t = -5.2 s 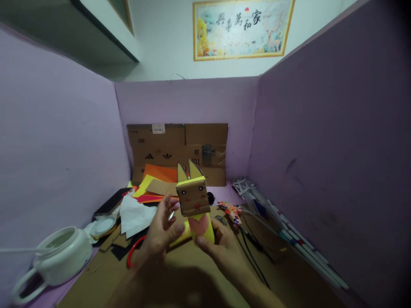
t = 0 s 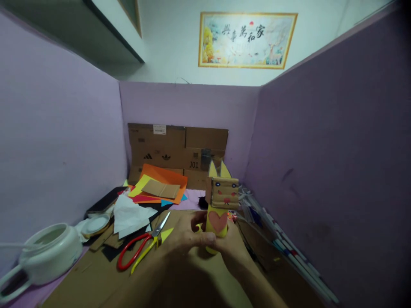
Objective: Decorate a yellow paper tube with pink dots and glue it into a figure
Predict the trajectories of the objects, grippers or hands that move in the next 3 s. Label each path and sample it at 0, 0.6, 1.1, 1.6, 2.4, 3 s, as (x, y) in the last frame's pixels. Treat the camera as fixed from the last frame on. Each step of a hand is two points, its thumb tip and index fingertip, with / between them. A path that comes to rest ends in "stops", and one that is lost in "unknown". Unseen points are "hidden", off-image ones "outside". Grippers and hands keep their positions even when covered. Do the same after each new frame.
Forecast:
cardboard animal figure with yellow body and pink heart: (222, 205) (197, 207) (209, 236) (209, 239) (208, 240) (204, 235)
left hand: (216, 236)/(217, 217) (207, 235)/(205, 224) (208, 274)/(208, 239) (211, 286)/(210, 253) (208, 283)/(208, 255) (206, 277)/(205, 249)
right hand: (200, 237)/(206, 226) (208, 256)/(203, 238) (223, 223)/(216, 202) (212, 230)/(210, 211) (212, 239)/(212, 221) (213, 227)/(211, 210)

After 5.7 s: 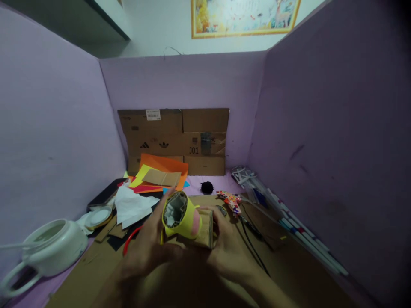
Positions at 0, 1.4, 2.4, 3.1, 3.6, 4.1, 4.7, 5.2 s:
cardboard animal figure with yellow body and pink heart: (189, 222) (173, 259) (179, 264) (194, 240) (187, 242) (182, 246) (182, 237) (186, 250)
right hand: (191, 255)/(192, 215) (197, 280)/(182, 245) (197, 280)/(183, 242) (193, 264)/(187, 232) (188, 260)/(183, 234) (188, 270)/(186, 236) (197, 248)/(190, 224) (199, 257)/(188, 232)

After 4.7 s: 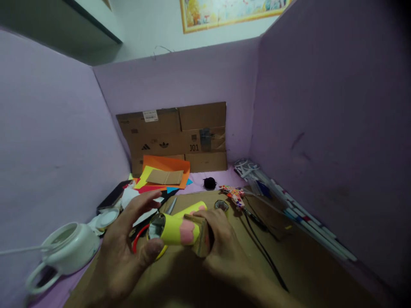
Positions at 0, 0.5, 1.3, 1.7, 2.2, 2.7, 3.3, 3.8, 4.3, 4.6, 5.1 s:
cardboard animal figure with yellow body and pink heart: (184, 232) (186, 244) (187, 232) (180, 202) (218, 214) (217, 213) (215, 214) (214, 216) (220, 215) (206, 225) (189, 214)
left hand: (164, 234)/(158, 194) (177, 232)/(178, 245) (180, 227)/(170, 212) (157, 212)/(159, 213) (221, 254)/(218, 226) (229, 254)/(222, 235) (222, 245)/(217, 227) (224, 246)/(219, 226) (209, 236)/(207, 207) (202, 237)/(204, 209) (183, 221)/(185, 202)
right hand: (200, 242)/(191, 220) (201, 250)/(188, 227) (209, 239)/(197, 211) (220, 209)/(230, 187) (232, 200)/(222, 193) (218, 206)/(215, 195) (214, 211)/(212, 198) (211, 215)/(211, 201) (228, 207)/(216, 194) (215, 227)/(202, 198) (189, 251)/(189, 231)

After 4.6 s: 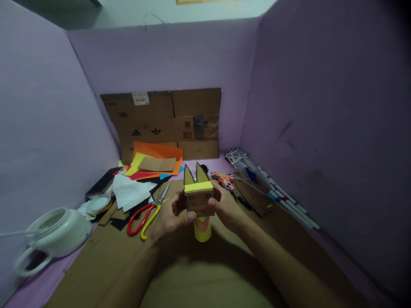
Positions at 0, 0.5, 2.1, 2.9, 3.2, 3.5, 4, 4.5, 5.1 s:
cardboard animal figure with yellow body and pink heart: (200, 204) (184, 195) (184, 196) (188, 185) (187, 190) (182, 194) (185, 185) (192, 195) (187, 196)
left hand: (196, 214)/(197, 191) (178, 201)/(180, 184) (180, 209)/(184, 187) (174, 202)/(179, 179) (166, 197)/(171, 182) (169, 205)/(172, 189) (168, 191)/(186, 192) (181, 200)/(200, 216) (198, 214)/(181, 194)
right hand: (210, 203)/(196, 180) (184, 227)/(184, 210) (187, 226)/(184, 209) (196, 205)/(196, 192) (213, 197)/(203, 186) (211, 199)/(204, 182) (199, 208)/(211, 170) (193, 212)/(203, 178) (191, 217)/(193, 189)

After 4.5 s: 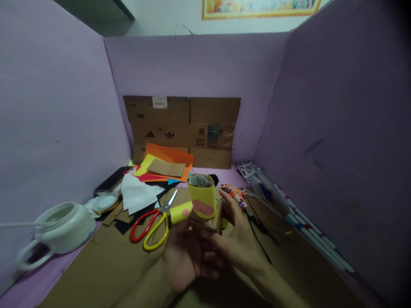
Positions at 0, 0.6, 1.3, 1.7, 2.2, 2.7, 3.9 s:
cardboard animal figure with yellow body and pink heart: (204, 208) (199, 208) (183, 197) (182, 196) (183, 193) (194, 197) (194, 197)
floral-patterned hot glue gun: (235, 193) (235, 193) (234, 193) (250, 168) (234, 204) (223, 220) (227, 220)
left hand: (191, 212)/(212, 234) (211, 232)/(192, 205) (191, 210)/(181, 204) (189, 211)/(178, 203) (188, 209)/(171, 195) (197, 215)/(180, 198) (198, 216)/(180, 201)
right hand: (205, 229)/(218, 190) (202, 234)/(206, 202) (230, 199)/(238, 202) (241, 181)/(245, 180) (229, 222)/(230, 223) (222, 231)/(215, 205) (229, 232)/(218, 209)

